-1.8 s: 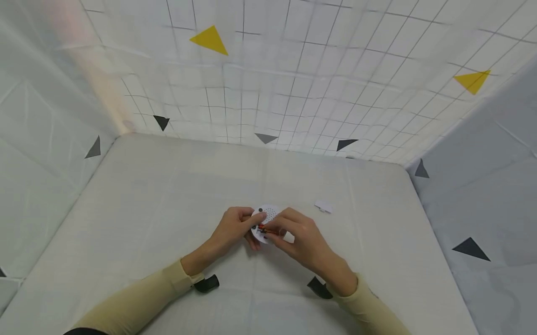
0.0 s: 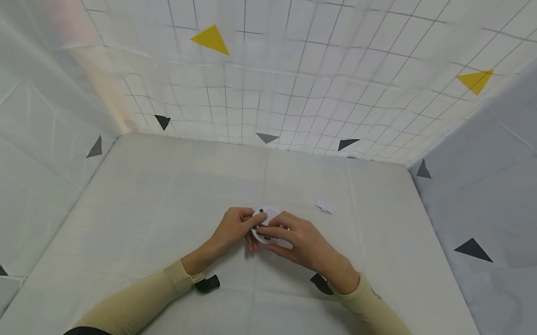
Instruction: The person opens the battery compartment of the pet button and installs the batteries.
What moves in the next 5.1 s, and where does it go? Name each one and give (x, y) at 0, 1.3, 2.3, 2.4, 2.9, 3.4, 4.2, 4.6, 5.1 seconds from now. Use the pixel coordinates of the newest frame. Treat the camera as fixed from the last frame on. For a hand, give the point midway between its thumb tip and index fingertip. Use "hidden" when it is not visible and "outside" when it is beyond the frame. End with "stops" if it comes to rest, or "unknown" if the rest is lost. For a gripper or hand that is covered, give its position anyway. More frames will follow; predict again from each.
right hand: (268, 240) (269, 243) (279, 229) (285, 224) (303, 209) (318, 204) (325, 205) stops

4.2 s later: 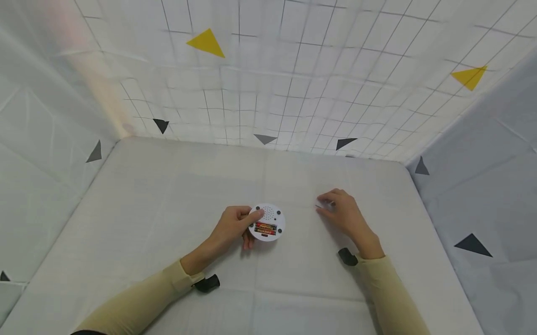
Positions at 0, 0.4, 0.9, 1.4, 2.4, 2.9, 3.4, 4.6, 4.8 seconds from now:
white battery cover: (324, 205) (324, 204) (325, 203) (320, 201) (304, 209) (299, 215) (291, 221) (275, 233) (273, 234)
right hand: (324, 204) (326, 204) (326, 204) (320, 202) (302, 213) (296, 218) (290, 223) (274, 236) (273, 236)

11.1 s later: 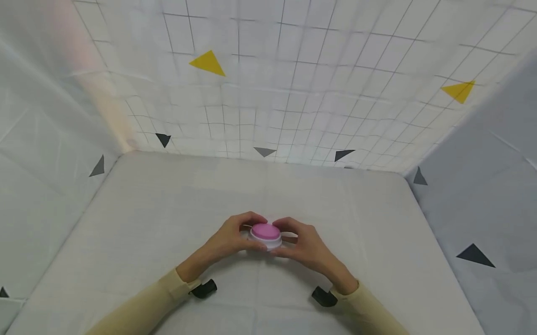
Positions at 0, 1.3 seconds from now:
pink and white pet button: (266, 235) (264, 248)
left hand: (273, 236) (269, 251)

